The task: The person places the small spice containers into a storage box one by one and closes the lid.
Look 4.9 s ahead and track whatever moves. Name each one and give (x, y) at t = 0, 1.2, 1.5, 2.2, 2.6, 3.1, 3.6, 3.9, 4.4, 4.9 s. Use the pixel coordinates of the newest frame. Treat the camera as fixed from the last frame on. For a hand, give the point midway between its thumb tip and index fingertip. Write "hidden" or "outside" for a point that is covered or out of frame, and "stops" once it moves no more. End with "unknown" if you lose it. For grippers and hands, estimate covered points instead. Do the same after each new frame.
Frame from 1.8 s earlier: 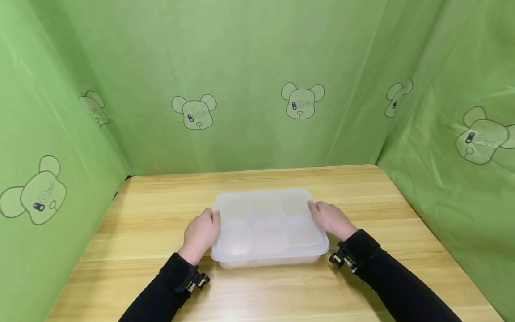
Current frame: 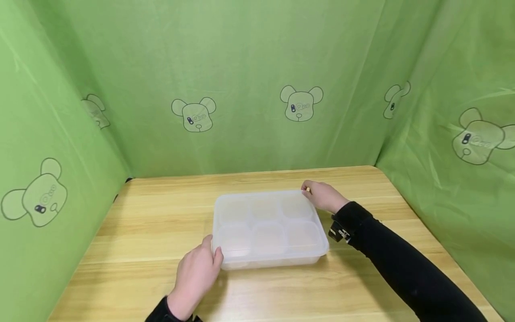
left hand: (228, 240) (227, 232) (226, 227) (229, 209) (232, 200) (236, 194) (239, 190) (240, 187) stops
right hand: (314, 191) (325, 199) (328, 204) (335, 217) (334, 226) (333, 234) (330, 244) (328, 248) (326, 254) (325, 256)

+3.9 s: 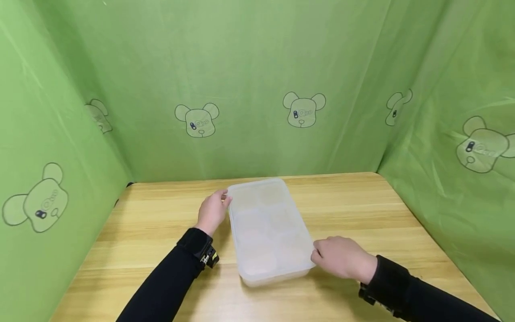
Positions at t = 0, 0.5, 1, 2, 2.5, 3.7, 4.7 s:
left hand: (242, 193) (245, 192) (246, 192) (246, 216) (245, 214) (244, 207) (247, 212)
right hand: (331, 255) (330, 261) (329, 263) (317, 230) (310, 208) (307, 207) (306, 205)

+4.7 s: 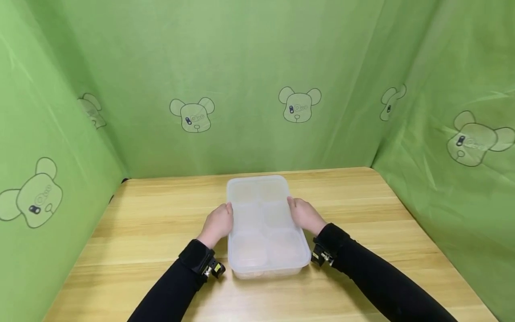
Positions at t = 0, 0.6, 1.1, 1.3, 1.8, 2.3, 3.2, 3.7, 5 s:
left hand: (244, 207) (243, 206) (243, 207) (241, 206) (242, 222) (242, 240) (244, 248) (239, 245) (227, 219)
right hand: (301, 200) (301, 200) (302, 200) (302, 199) (304, 197) (299, 182) (296, 177) (308, 183) (333, 216)

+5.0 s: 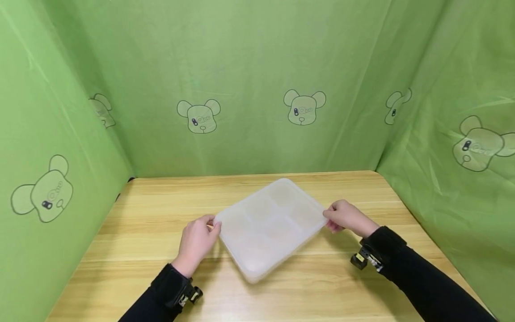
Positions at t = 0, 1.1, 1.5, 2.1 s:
left hand: (231, 220) (238, 201) (236, 203) (236, 223)
right hand: (337, 218) (339, 240) (340, 238) (335, 219)

